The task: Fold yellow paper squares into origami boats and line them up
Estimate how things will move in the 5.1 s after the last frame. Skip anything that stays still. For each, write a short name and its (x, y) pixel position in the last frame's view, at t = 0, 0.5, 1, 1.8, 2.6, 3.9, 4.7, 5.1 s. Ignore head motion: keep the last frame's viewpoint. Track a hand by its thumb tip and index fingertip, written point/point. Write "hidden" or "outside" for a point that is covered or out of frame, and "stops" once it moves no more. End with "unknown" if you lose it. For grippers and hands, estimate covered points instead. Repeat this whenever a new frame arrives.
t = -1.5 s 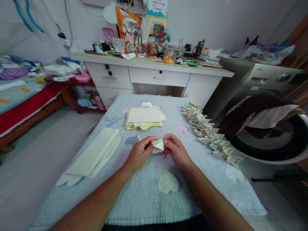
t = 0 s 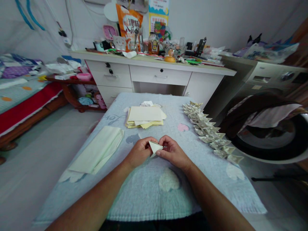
small folded pale yellow paper: (155, 148) (155, 150) (154, 148) (153, 151) (154, 149) (160, 149) (158, 143) (159, 142)
left hand: (158, 149)/(159, 147) (157, 147)/(156, 150) (156, 145)/(157, 150) (154, 142)/(156, 148) (154, 139)/(153, 143) (154, 147)/(160, 144) (156, 151)/(157, 149) (159, 149)/(157, 140)
right hand: (158, 153)/(161, 147) (161, 147)/(160, 147) (160, 148)/(160, 147) (156, 152)/(159, 148) (157, 149)/(158, 149) (162, 141)/(164, 147) (155, 153)/(158, 146) (157, 149)/(161, 143)

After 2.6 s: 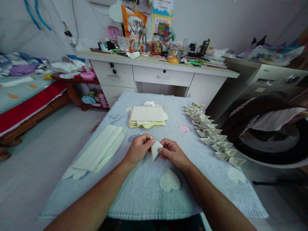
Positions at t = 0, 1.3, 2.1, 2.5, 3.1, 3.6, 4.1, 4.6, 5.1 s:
small folded pale yellow paper: (156, 150) (161, 150) (160, 143) (161, 142) (163, 141) (163, 145) (159, 148) (162, 147) (163, 149)
left hand: (156, 139)/(155, 143) (156, 147)/(162, 144) (157, 152)/(159, 150) (161, 150)/(158, 141) (161, 149)/(161, 137) (158, 149)/(160, 139) (156, 147)/(159, 142) (160, 151)/(162, 142) (164, 145)/(163, 143)
right hand: (158, 149)/(160, 150) (164, 141)/(165, 147) (157, 153)/(160, 146) (159, 149)/(162, 144) (161, 147)/(163, 144) (163, 148)/(165, 145) (162, 152)/(161, 147) (166, 149)/(163, 146) (164, 147)/(162, 145)

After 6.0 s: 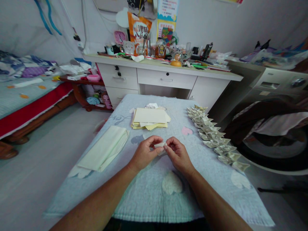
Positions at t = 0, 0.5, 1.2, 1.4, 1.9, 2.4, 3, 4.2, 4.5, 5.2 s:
small folded pale yellow paper: (161, 147) (161, 147) (163, 149) (163, 149) (163, 146) (164, 151) (164, 144) (164, 152) stops
left hand: (163, 148)/(163, 141) (165, 150)/(163, 152) (167, 153)/(164, 152) (166, 152)/(160, 153) (165, 151)/(161, 152) (166, 154)/(160, 155) (165, 149)/(159, 154) (160, 151)/(163, 150) (157, 154)/(164, 151) (162, 156)/(164, 152)
right hand: (165, 146)/(166, 148) (164, 148)/(166, 150) (165, 145)/(167, 150) (165, 145)/(166, 149) (165, 146)/(169, 153) (166, 145)/(168, 151) (165, 146)/(166, 150) (167, 148)/(169, 150) (170, 154)/(166, 151) (167, 157)/(166, 153)

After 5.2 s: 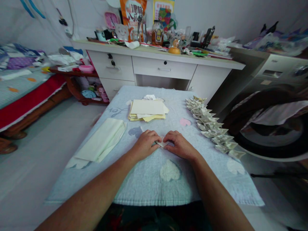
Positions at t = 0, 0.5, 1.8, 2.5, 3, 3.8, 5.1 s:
left hand: (159, 146)/(161, 143) (161, 145)/(161, 145) (159, 143)/(158, 144) (157, 143)/(157, 143) (157, 141)/(156, 143) (156, 140)/(156, 142) (161, 141)/(164, 141)
right hand: (165, 147)/(163, 144) (166, 146)/(164, 144) (168, 142)/(167, 144) (166, 142)/(167, 144) (166, 141)/(166, 143) (165, 139)/(167, 143) (170, 137)/(169, 140)

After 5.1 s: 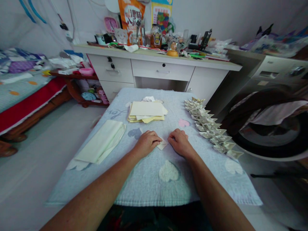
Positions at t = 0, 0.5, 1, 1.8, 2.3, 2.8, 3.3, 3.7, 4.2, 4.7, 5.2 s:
left hand: (160, 142)/(163, 142) (159, 141)/(163, 142) (159, 144)/(157, 144) (157, 141)/(155, 144) (156, 141)/(154, 144) (157, 142)/(155, 142) (155, 143)/(152, 143) (156, 140)/(156, 138) (158, 141)/(162, 139) stops
right hand: (169, 138)/(169, 141) (165, 141)/(166, 142) (166, 143)/(166, 144) (166, 140)/(166, 144) (166, 141)/(166, 142) (164, 141)/(163, 142) (160, 141)/(163, 142) (160, 141)/(163, 141) (164, 141)/(167, 140) (169, 141)/(168, 141) (167, 141)/(167, 143)

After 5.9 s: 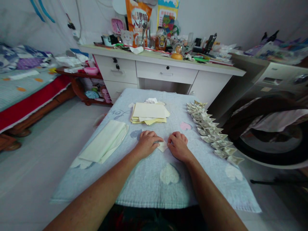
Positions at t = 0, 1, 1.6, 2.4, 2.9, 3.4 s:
small folded pale yellow paper: (163, 146) (162, 146) (162, 145) (160, 138) (164, 147) (164, 147)

